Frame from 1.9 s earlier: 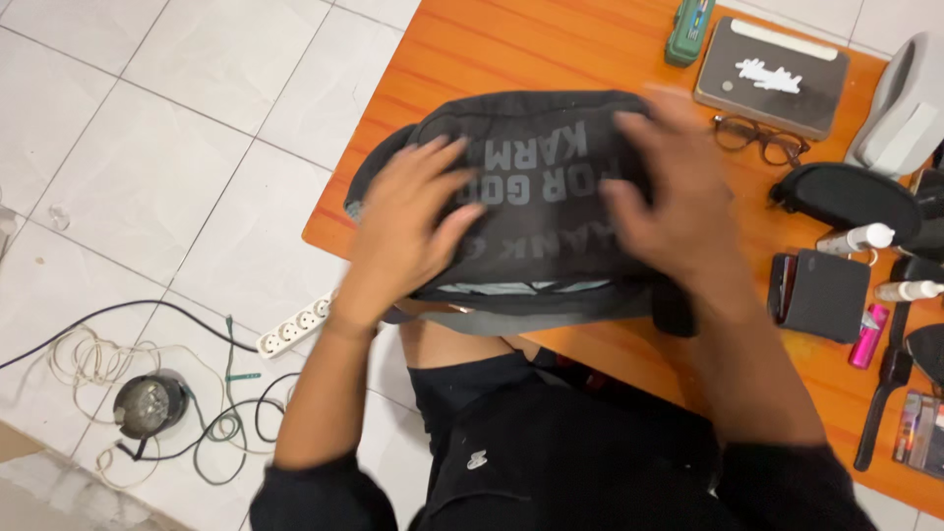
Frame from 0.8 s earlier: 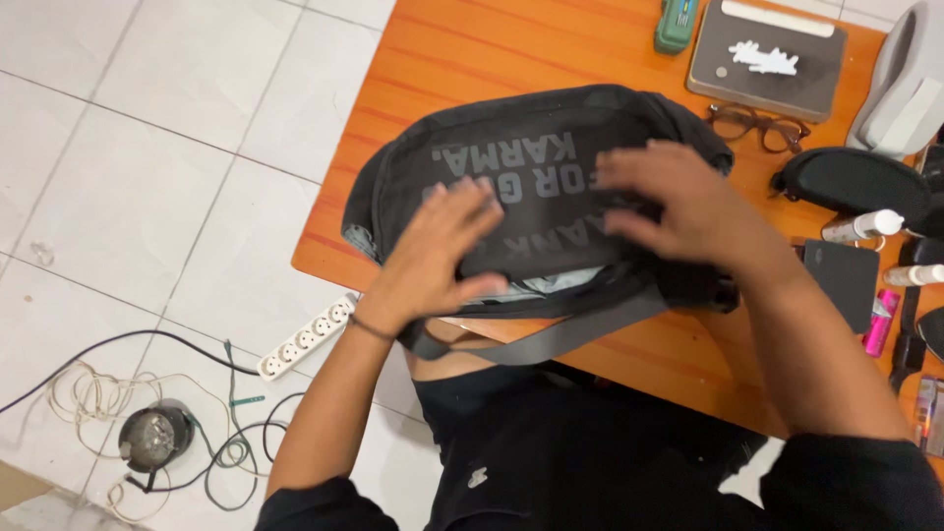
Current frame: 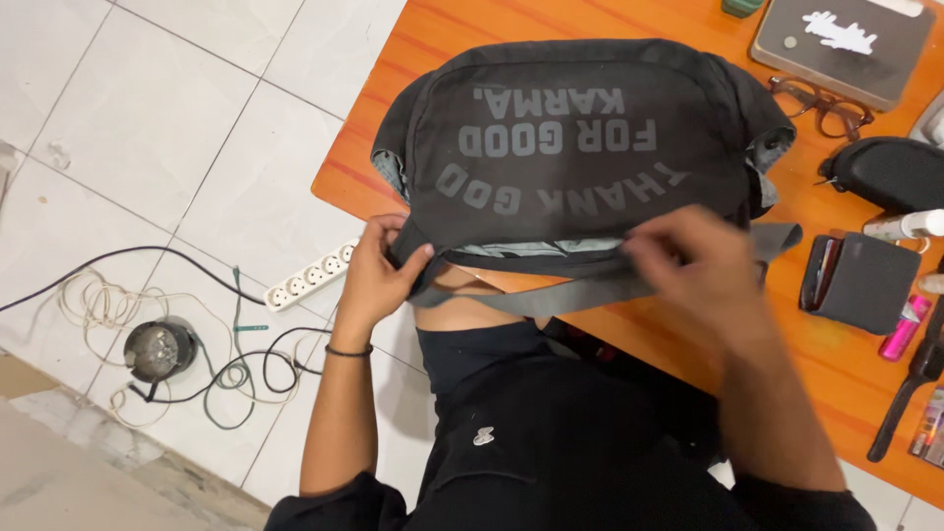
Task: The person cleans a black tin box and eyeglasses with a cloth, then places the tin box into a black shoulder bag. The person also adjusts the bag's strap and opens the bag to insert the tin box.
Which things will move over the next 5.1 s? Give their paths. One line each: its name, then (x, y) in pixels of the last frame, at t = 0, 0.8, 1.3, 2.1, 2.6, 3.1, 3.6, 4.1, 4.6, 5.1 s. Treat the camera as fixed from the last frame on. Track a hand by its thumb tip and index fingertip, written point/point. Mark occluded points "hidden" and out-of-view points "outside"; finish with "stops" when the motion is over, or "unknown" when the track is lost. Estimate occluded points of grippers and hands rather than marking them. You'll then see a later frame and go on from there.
black shoulder bag with grey lettering and strap: (575, 162) (586, 164) (593, 163) (555, 174) (536, 160) (543, 157) (518, 159) (509, 161) (493, 170) (519, 172)
left hand: (432, 247)/(412, 224) (474, 266)/(448, 227) (488, 270)/(484, 251) (433, 226)/(415, 184) (679, 246)/(769, 219) (678, 190)/(694, 181) (666, 152)/(685, 139) (673, 165)/(660, 154) (651, 146)/(639, 136) (666, 248)/(686, 217)
right hand: (632, 245)/(643, 231) (490, 249)/(493, 235) (522, 263)/(535, 264) (664, 288)/(681, 286) (699, 280)/(748, 253) (682, 241)/(700, 229) (705, 168)/(698, 172) (690, 176)/(686, 173) (666, 176)/(679, 173) (706, 257)/(721, 247)

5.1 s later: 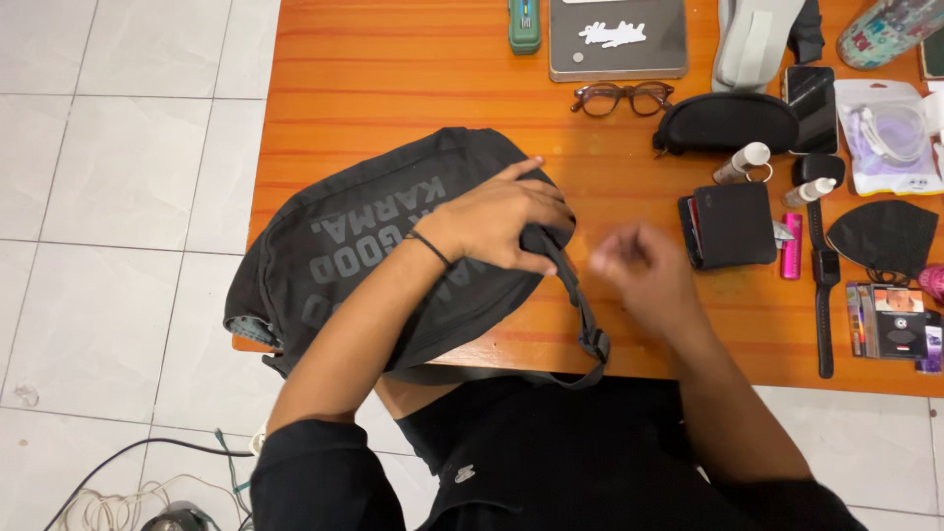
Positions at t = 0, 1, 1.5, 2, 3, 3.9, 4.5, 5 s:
black shoulder bag with grey lettering and strap: (398, 246) (271, 124) (258, 166) (386, 185) (410, 211) stops
right hand: (591, 259)/(602, 246) (515, 212)/(531, 147) (400, 251)/(423, 183) (526, 53)/(523, 52) (441, 235)/(423, 180) (457, 250)/(440, 202) (486, 184)/(491, 133) (454, 161)/(465, 103)

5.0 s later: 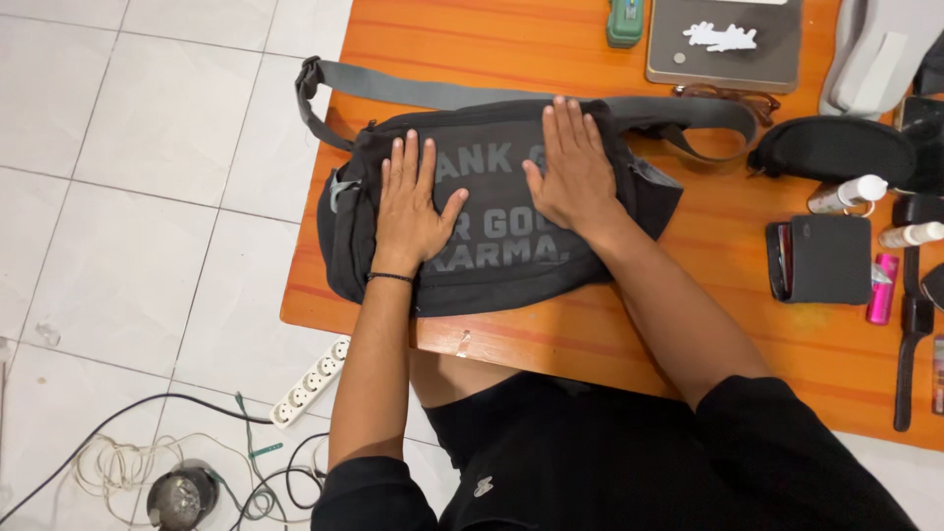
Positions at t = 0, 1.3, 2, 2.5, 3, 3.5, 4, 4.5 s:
black shoulder bag with grey lettering and strap: (490, 207) (492, 201) (483, 190) (469, 211) (491, 208) (494, 183) (593, 233) (568, 121)
left hand: (463, 193)/(426, 138) (438, 176)/(407, 129) (438, 174)/(415, 131) (312, 163)/(299, 134) (363, 148)/(342, 151) (339, 18)/(359, 9) (458, 31)/(471, 39) (311, 1)/outside
right hand: (529, 166)/(551, 110) (500, 100)/(499, 80) unknown

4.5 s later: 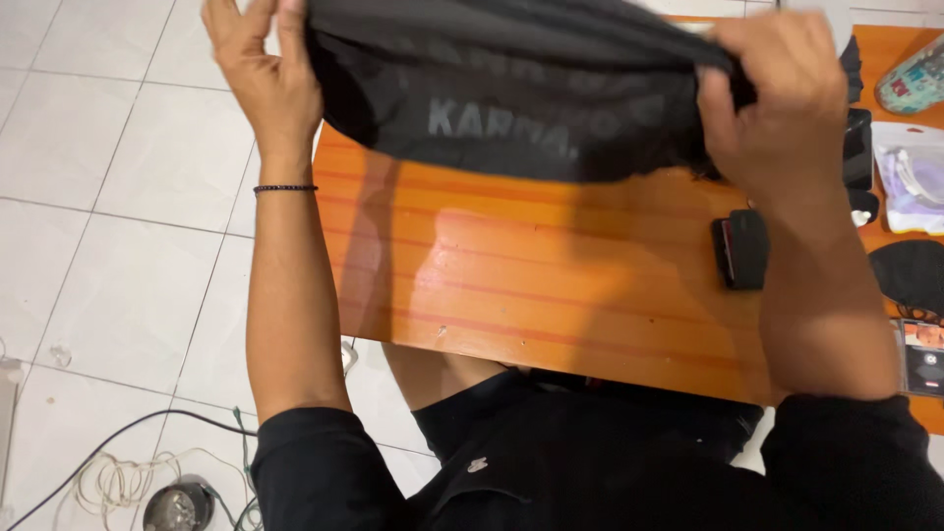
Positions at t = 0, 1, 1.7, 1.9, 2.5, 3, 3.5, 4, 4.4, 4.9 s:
black shoulder bag with grey lettering and strap: (509, 89) (496, 187) (501, 205) (500, 190) (491, 187) (490, 201) (495, 192) stops
left hand: (298, 8)/outside (420, 296)/(411, 255) (478, 259)/(454, 189) (459, 231)/(425, 169) (403, 309)/(391, 268) (365, 128)/(361, 131) (442, 197)/(413, 149) (439, 194)/(404, 138) (429, 185)/(395, 123) (601, 220)/(592, 226)
right hand: (714, 89)/(707, 68) (641, 227)/(630, 180) (522, 163)/(515, 127) (517, 170)/(504, 129) (629, 242)/(603, 211) (618, 134)/(613, 121) (548, 225)/(566, 155) (548, 213)/(570, 148) (548, 192)/(568, 140) (680, 210)/(679, 215)

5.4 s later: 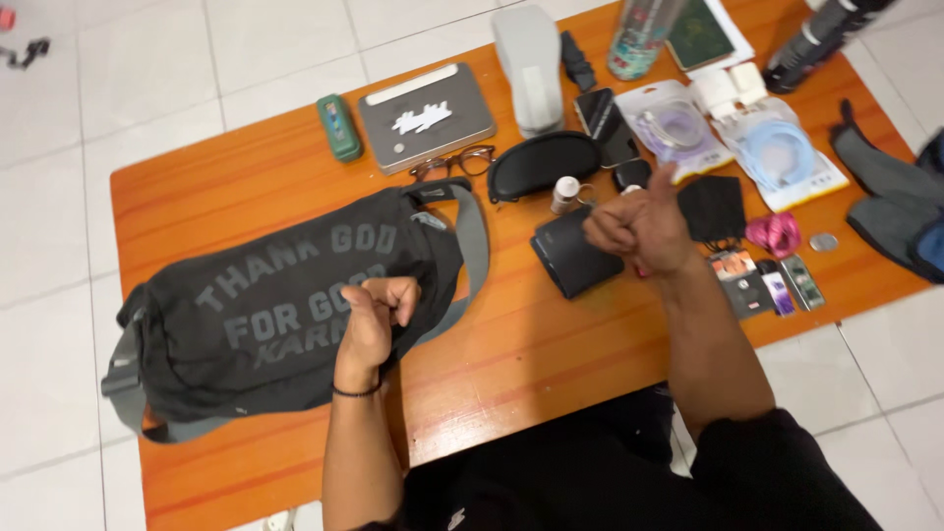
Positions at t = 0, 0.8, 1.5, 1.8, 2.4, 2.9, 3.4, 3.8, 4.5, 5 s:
black shoulder bag with grey lettering and strap: (292, 310) (292, 310) (325, 289) (320, 290) (305, 311) (311, 302) (312, 305) (301, 308) (297, 309) (291, 307)
left hand: (339, 297)/(393, 321) (365, 328)/(338, 315) (190, 256)/(164, 259) (202, 296)/(170, 286) (223, 323)/(183, 290) (235, 315)/(205, 276) (222, 303)/(206, 295) (184, 312)/(174, 304) (142, 327)/(138, 317) (128, 337)/(127, 328)
right hand: (677, 173)/(634, 239) (528, 213)/(526, 239) (336, 219)/(346, 199) (344, 230)/(339, 205) (244, 262)/(215, 258) (245, 277)/(237, 265) (262, 258)/(260, 254) (286, 232)/(286, 228) (336, 185)/(337, 180) (394, 153)/(391, 146)

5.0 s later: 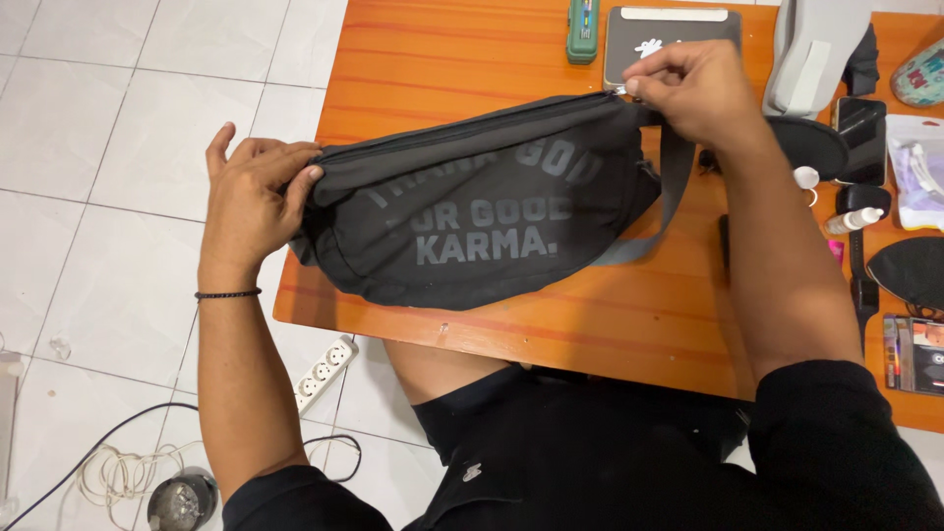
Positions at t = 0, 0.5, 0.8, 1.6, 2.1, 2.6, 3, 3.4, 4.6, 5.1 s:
black shoulder bag with grey lettering and strap: (475, 204) (478, 203) (473, 207) (470, 192) (444, 143) (448, 167) (453, 166) (447, 215) (465, 220) (468, 220)
left hand: (321, 170)/(321, 160) (341, 160)/(341, 149) (392, 170)/(393, 144) (401, 187)/(367, 126) (395, 252)/(347, 208) (395, 249)/(396, 241) (388, 223)/(389, 218) (317, 181)/(314, 190) (423, 275)/(420, 181) (424, 268)/(426, 205)
right hand: (629, 85)/(627, 77) (607, 103)/(606, 90) (539, 142)/(539, 117) (552, 133)/(550, 96) (581, 153)/(547, 108) (528, 191)/(524, 164) (505, 190)/(484, 168) (545, 122)/(521, 102) (519, 226)/(475, 160) (523, 240)/(492, 211)

